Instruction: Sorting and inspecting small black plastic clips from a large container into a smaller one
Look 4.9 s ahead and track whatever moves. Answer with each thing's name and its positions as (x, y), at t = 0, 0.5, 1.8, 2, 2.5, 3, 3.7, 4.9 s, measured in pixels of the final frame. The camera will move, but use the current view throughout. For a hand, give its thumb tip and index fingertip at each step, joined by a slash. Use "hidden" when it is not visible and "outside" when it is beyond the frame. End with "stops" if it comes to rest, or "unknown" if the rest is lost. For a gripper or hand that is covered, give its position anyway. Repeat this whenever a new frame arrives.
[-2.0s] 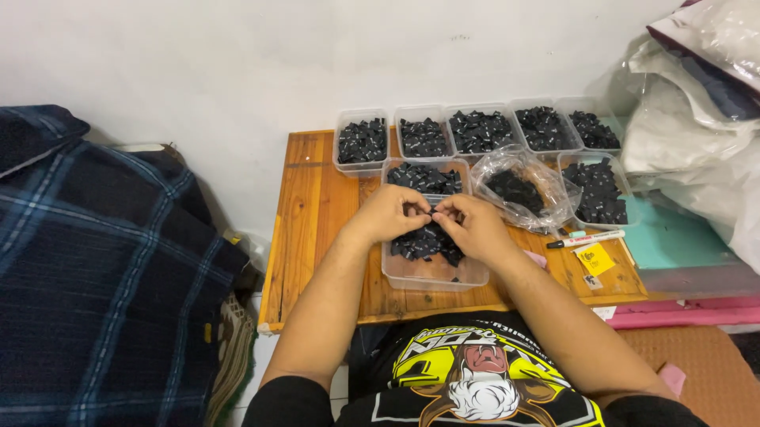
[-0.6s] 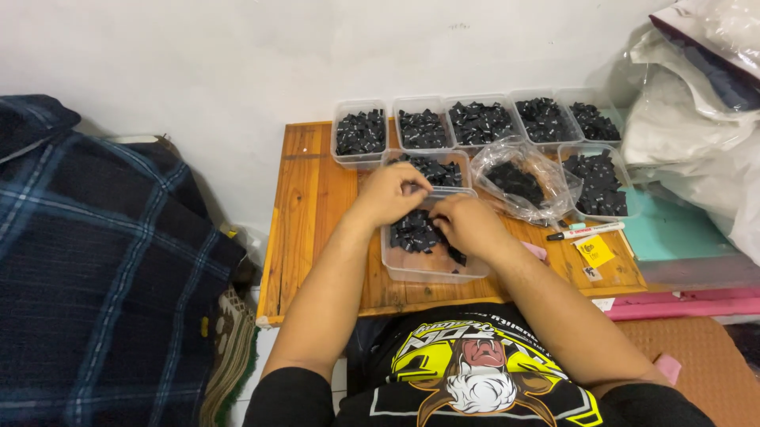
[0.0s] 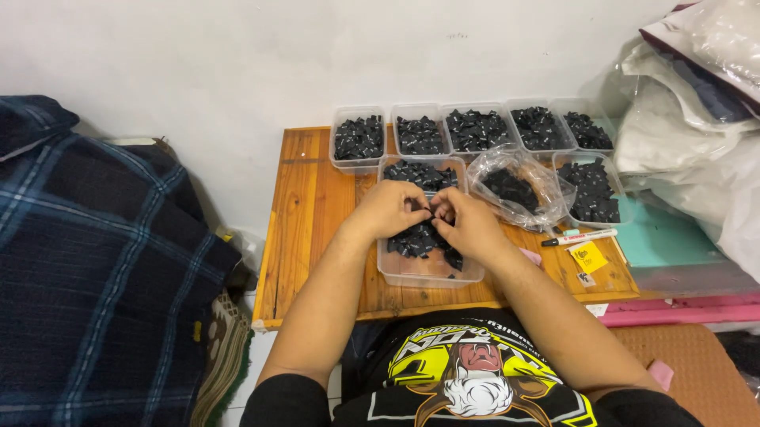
small black plastic clip: (431, 210) (426, 205) (431, 200) (426, 189) (408, 174) hidden hidden hidden
left hand: (429, 216)/(427, 209) (423, 207)/(423, 195) (430, 204)/(431, 203) (425, 191)/(427, 190) (406, 180)/(411, 175) (412, 185)/(420, 175) (431, 220)/(436, 212) (424, 205)/(429, 199)
right hand: (436, 225)/(435, 204) (434, 218)/(435, 214) (437, 223)/(431, 200) (430, 231)/(429, 214) (436, 246)/(442, 235) (434, 239)/(435, 232) (439, 222)/(439, 203) (435, 213)/(438, 209)

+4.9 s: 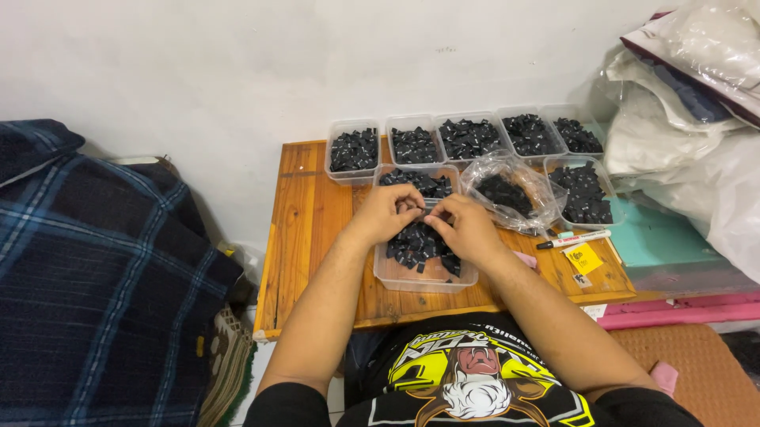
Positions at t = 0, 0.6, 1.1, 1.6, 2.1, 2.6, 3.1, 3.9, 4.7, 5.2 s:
small black plastic clip: (424, 212) (427, 212) (432, 227) (430, 231) (429, 209) (430, 210) (428, 211) (419, 203) (426, 223) (400, 184)
left hand: (418, 213)/(423, 206) (422, 215)/(427, 211) (428, 231)/(428, 234) (428, 237)/(425, 241) (424, 210)/(425, 215) (425, 215)/(427, 218) (424, 217)/(430, 206) (414, 207)/(419, 203) (421, 228)/(422, 221) (403, 189)/(398, 184)
right hand: (429, 220)/(431, 216) (429, 222)/(427, 195) (423, 241)/(424, 189) (418, 252)/(425, 204) (431, 221)/(429, 207) (432, 211)/(432, 209) (431, 217)/(434, 206) (426, 235)/(429, 231) (421, 234)/(427, 227) (426, 264)/(432, 250)

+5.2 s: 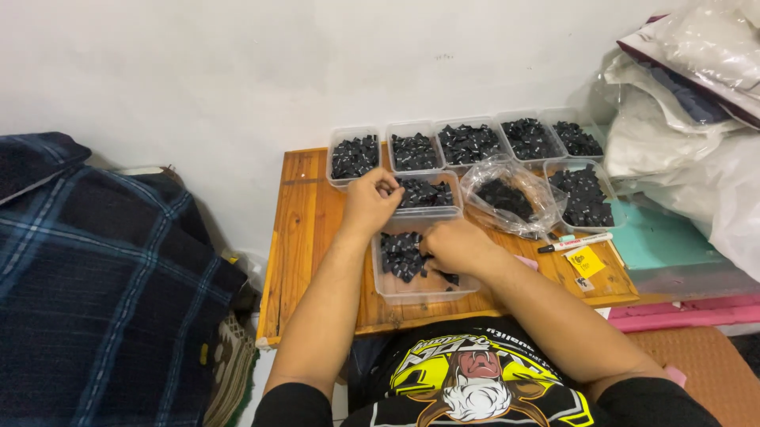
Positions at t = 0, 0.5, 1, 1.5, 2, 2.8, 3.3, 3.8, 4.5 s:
small black plastic clip: hidden hidden (422, 232) (423, 219) (426, 216) (426, 205) (427, 215) (426, 219) (410, 189)
left hand: (403, 193)/(398, 187) (397, 190)/(404, 185) (409, 193)/(413, 190) (416, 225)/(424, 213) (422, 219)/(424, 214) (414, 207)/(423, 202) (422, 220)/(425, 213) (422, 224)/(426, 214) (410, 195)/(412, 190)
right hand: (427, 267)/(433, 253) (423, 254)/(426, 250) (423, 235)/(415, 229) (432, 224)/(429, 212) (431, 221)/(430, 210) (437, 212)/(436, 206) (434, 213)/(434, 208) (429, 222)/(429, 217) (428, 266)/(432, 241)

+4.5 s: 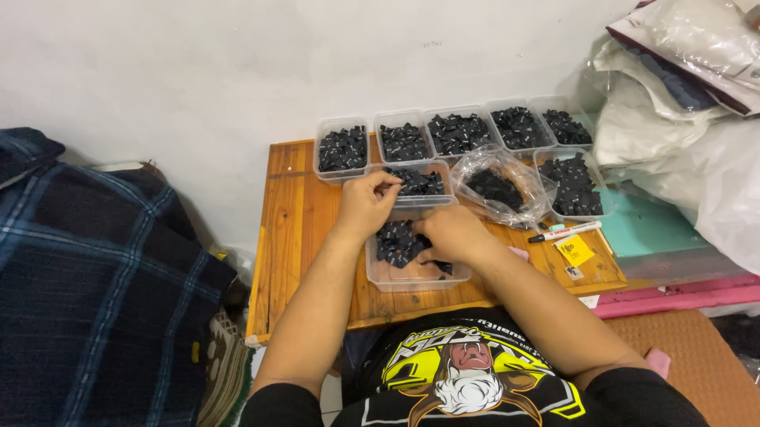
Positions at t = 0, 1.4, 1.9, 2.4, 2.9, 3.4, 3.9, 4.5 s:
small black plastic clip: hidden (416, 214) (407, 200) (414, 212) (416, 211) (409, 203) (386, 177) hidden
left hand: (400, 189)/(402, 183) (409, 217)/(412, 210) (401, 205)/(410, 197) (410, 216)/(413, 209) (413, 220)/(412, 204) (407, 208)/(408, 199) (389, 181)/(391, 178) (407, 194)/(409, 192)
right hand: (420, 259)/(423, 234) (419, 222)/(418, 206) (421, 218)/(419, 212) (417, 214)/(418, 210) (420, 218)/(413, 190) (415, 217)/(411, 188) (418, 253)/(420, 235) (417, 238)/(422, 230)

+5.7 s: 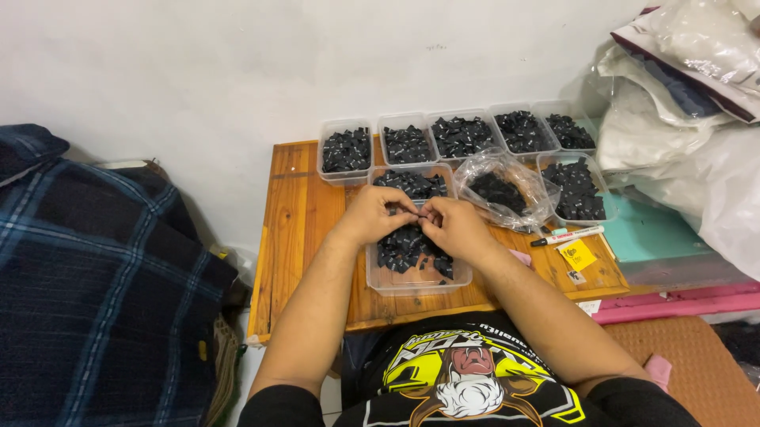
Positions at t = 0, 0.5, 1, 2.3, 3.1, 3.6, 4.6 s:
small black plastic clip: (419, 215) (416, 208) (412, 204) (416, 213) (407, 190) (392, 179) hidden
left hand: (415, 218)/(420, 211) (413, 210)/(412, 208) (408, 209)/(412, 204) (410, 215)/(419, 209) (408, 193)/(411, 188) (391, 181)/(396, 176) (416, 229)/(419, 215)
right hand: (422, 224)/(422, 217) (417, 230)/(419, 224) (418, 229)/(416, 225) (419, 224)/(418, 216) (417, 254)/(415, 240) (425, 255)/(428, 248) (426, 232)/(425, 223)

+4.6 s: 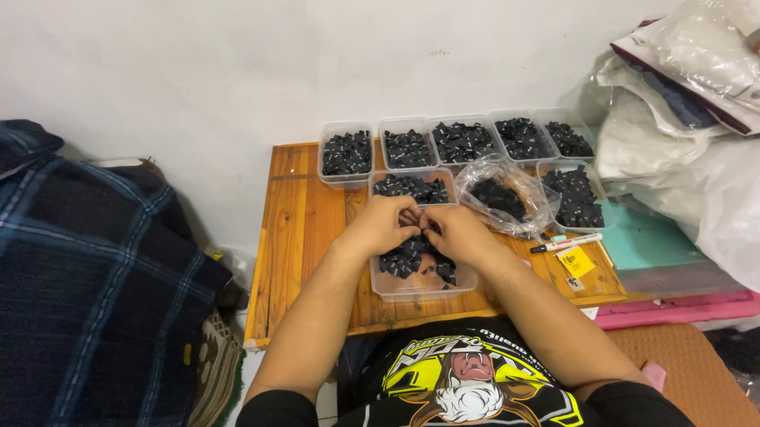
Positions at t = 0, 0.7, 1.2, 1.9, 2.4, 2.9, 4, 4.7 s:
small black plastic clip: (422, 225) (419, 218) (422, 220) (404, 189) (401, 186) hidden hidden hidden
left hand: (417, 233)/(420, 219) (410, 219)/(416, 219) (416, 225)/(418, 219) (403, 193)/(407, 189) (396, 188)/(402, 183) (397, 191)/(406, 179) (420, 223)/(422, 208) (410, 208)/(412, 205)
right hand: (426, 236)/(425, 227) (426, 227)/(425, 217) (425, 223)/(427, 214) (424, 224)/(424, 216) (425, 226)/(422, 215) (420, 230)/(421, 224) (424, 217)/(422, 212) (425, 252)/(433, 243)

